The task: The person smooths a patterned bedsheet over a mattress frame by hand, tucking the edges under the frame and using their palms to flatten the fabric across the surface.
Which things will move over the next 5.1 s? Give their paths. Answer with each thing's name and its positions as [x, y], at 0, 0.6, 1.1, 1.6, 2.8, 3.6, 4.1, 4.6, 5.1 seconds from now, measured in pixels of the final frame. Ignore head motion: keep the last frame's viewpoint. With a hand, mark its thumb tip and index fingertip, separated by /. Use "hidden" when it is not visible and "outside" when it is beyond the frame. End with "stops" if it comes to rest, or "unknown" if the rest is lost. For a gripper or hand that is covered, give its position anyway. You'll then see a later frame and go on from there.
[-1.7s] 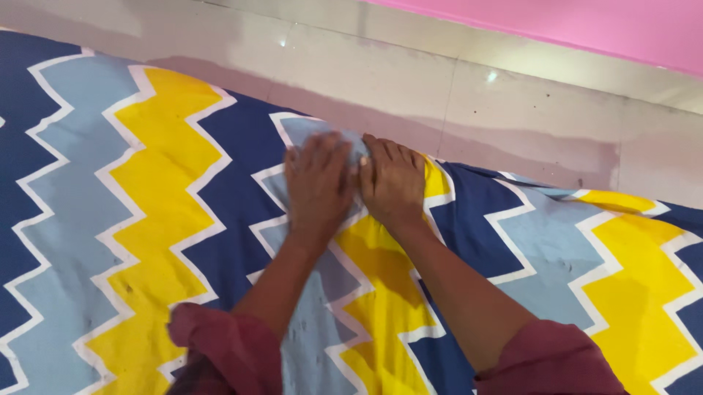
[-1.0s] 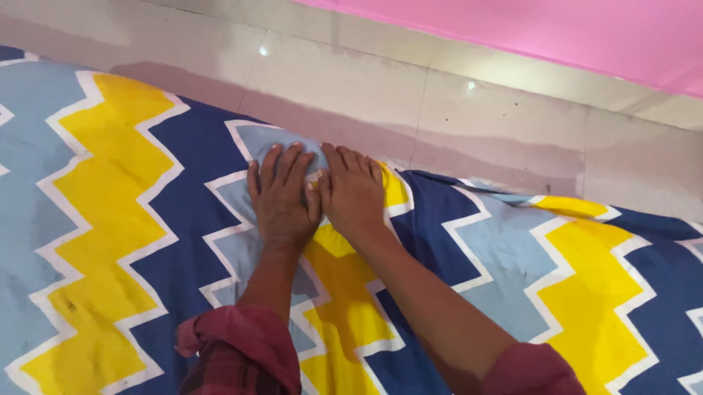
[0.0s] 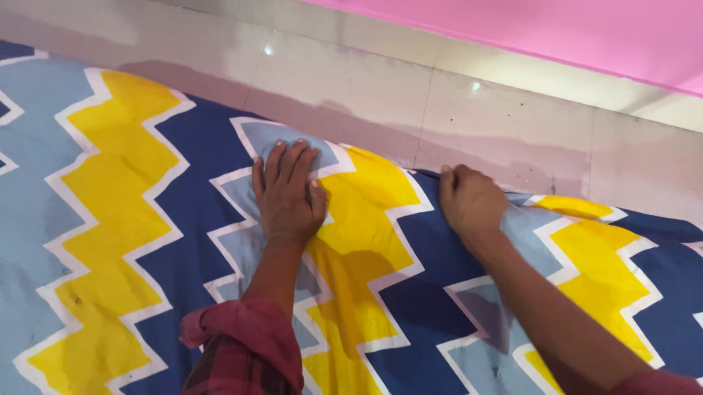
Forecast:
blue and yellow zigzag bedsheet: [335, 266] [334, 260] [336, 260] [333, 261] [330, 260] [336, 265] [354, 268] [382, 286] [393, 287]
left hand: [316, 184]/[313, 153] [316, 185]/[313, 153] [315, 185]/[313, 153] [316, 184]/[313, 152] [318, 183]/[314, 151] [318, 183]/[312, 151] [320, 184]/[315, 155] [407, 205]/[402, 180] [404, 202]/[400, 174]
right hand: [447, 168]/[456, 185] [407, 172]/[432, 191] [408, 163]/[421, 182] [400, 162]/[399, 187] [398, 161]/[402, 174] [325, 212]/[357, 160] [386, 201]/[416, 165] [435, 199]/[439, 179] [515, 203]/[532, 182]

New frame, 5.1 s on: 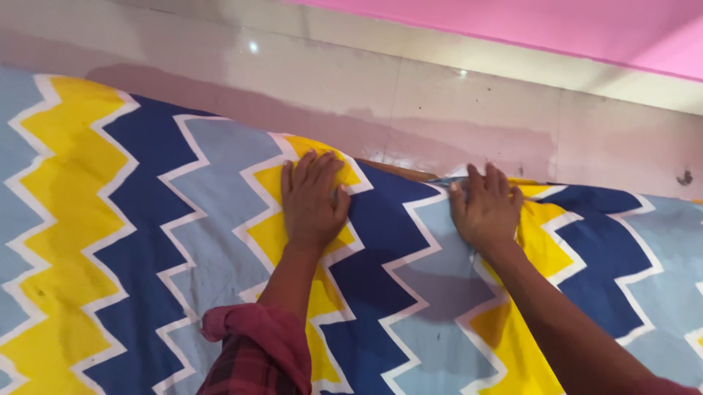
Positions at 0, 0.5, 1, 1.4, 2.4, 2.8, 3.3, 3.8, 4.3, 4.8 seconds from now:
blue and yellow zigzag bedsheet: [338, 269] [349, 268] [352, 266] [348, 266] [358, 266] [364, 266] [356, 269] [372, 271] [398, 276] [400, 276]
left hand: [342, 188]/[337, 162] [340, 190]/[337, 159] [340, 188]/[337, 159] [339, 190]/[337, 159] [341, 185]/[337, 156] [340, 185]/[337, 156] [338, 184]/[337, 156] [341, 182]/[336, 155] [388, 200]/[384, 179] [389, 201]/[384, 178]
right hand: [454, 185]/[471, 165] [409, 189]/[422, 184] [401, 179]/[402, 174] [385, 178]/[391, 176] [389, 188]/[392, 168] [390, 188]/[393, 168] [390, 187]/[393, 169] [390, 189]/[393, 170] [399, 190]/[395, 175] [397, 199]/[402, 173]

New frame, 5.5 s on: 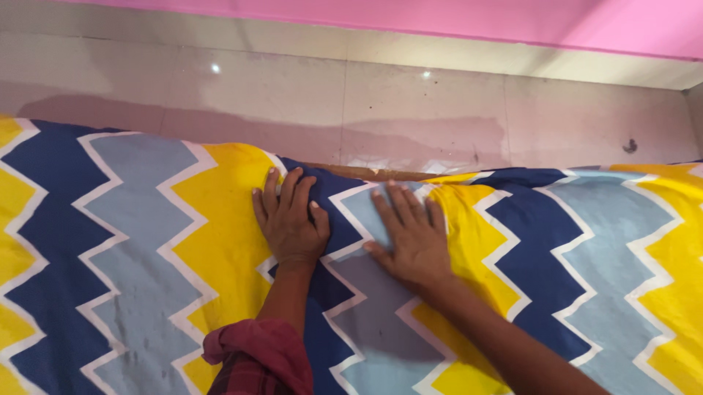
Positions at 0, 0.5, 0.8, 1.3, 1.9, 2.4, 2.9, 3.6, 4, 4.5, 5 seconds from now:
blue and yellow zigzag bedsheet: [346, 276] [340, 274] [339, 273] [325, 274] [324, 269] [327, 276] [330, 277] [367, 274] [365, 273] [373, 274] [380, 276]
left hand: [316, 203]/[311, 180] [317, 203]/[311, 178] [317, 203]/[310, 178] [316, 203]/[308, 176] [312, 188]/[296, 172] [314, 181]/[293, 173] [340, 181]/[336, 174] [333, 184]/[331, 172] stops
right hand: [366, 244]/[380, 193] [364, 213]/[382, 176] [349, 222]/[366, 178] [367, 196]/[379, 172] [336, 203]/[352, 175] [335, 201]/[354, 176] [352, 195]/[353, 172] [391, 201]/[408, 169] [353, 218]/[369, 178] [410, 201]/[434, 166] [408, 231]/[432, 183]

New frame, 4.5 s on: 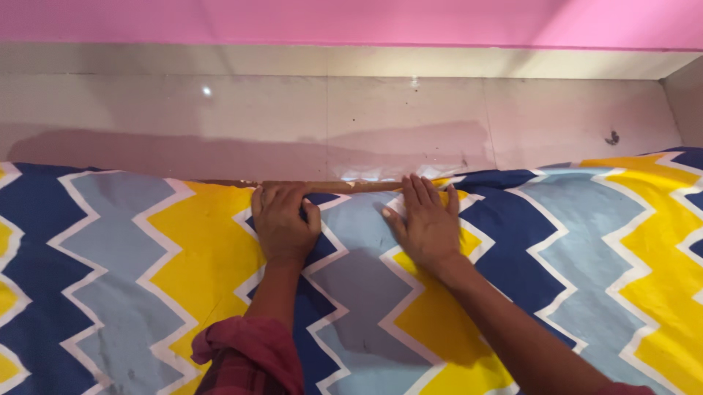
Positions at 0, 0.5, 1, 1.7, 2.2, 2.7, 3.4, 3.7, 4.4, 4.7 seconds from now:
blue and yellow zigzag bedsheet: [354, 287] [360, 289] [367, 294] [375, 295] [385, 292] [386, 285] [387, 286] [387, 285] [382, 285] [380, 287]
left hand: [307, 202]/[305, 189] [306, 202]/[305, 189] [306, 200]/[305, 191] [377, 212]/[369, 194] [365, 208]/[362, 190] stops
right hand: [386, 213]/[408, 177] [384, 242]/[405, 194] [395, 233]/[417, 192] [447, 213]/[452, 187] [479, 203]/[490, 179] [433, 209]/[439, 191] [421, 193]/[421, 191] [415, 191]/[416, 188] [414, 221]/[430, 188] [415, 218]/[427, 187]

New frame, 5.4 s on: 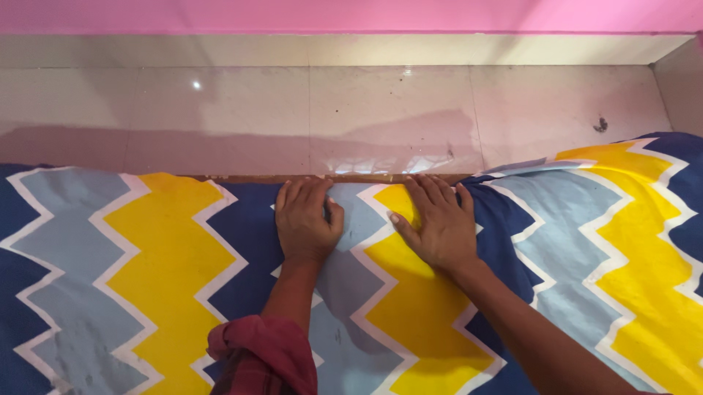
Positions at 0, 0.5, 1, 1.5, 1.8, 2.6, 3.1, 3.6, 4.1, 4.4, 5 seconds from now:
blue and yellow zigzag bedsheet: [362, 281] [367, 287] [367, 284] [380, 292] [396, 287] [431, 288] [436, 287] [439, 284] stops
left hand: [329, 201]/[328, 183] [330, 200]/[328, 182] [332, 199]/[330, 181] [332, 200]/[330, 182] [345, 198]/[343, 178] [411, 196]/[407, 186] stops
right hand: [394, 215]/[410, 178] [394, 215]/[405, 179] [400, 204]/[407, 179] [408, 203]/[405, 181] [413, 197]/[407, 178] [417, 198]/[411, 181] [485, 198]/[494, 166] [542, 185]/[535, 170] [469, 206]/[474, 174] [519, 180]/[530, 157] [450, 182]/[459, 185]

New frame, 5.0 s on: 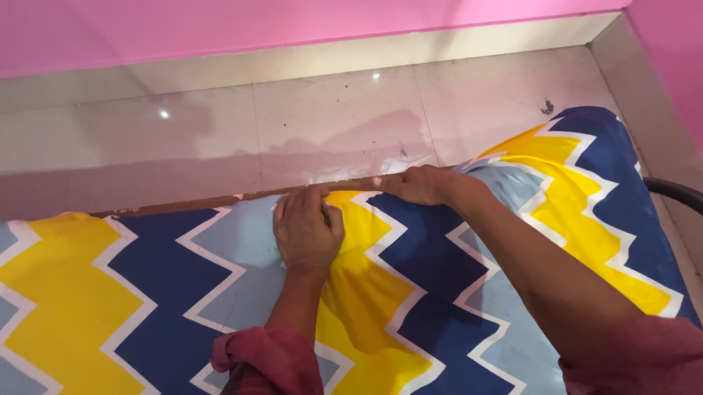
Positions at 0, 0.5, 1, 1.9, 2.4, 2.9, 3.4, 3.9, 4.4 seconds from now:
blue and yellow zigzag bedsheet: [376, 290] [375, 289] [370, 293] [375, 293] [383, 294] [392, 296] [407, 290] [434, 290] [424, 282]
left hand: [328, 205]/[325, 194] [329, 205]/[324, 194] [329, 205]/[325, 195] [332, 204]/[327, 192] [330, 203]/[326, 192] [331, 203]/[327, 192] [354, 197]/[353, 181] [430, 191]/[417, 174] [424, 191]/[416, 174]
right hand: [374, 184]/[392, 186] [381, 179]/[394, 184] [364, 186]/[372, 186] [374, 189]/[377, 170] [408, 193]/[419, 169] [376, 233]/[376, 195] [417, 193]/[429, 170] [484, 175]/[477, 149] [516, 159]/[517, 141]

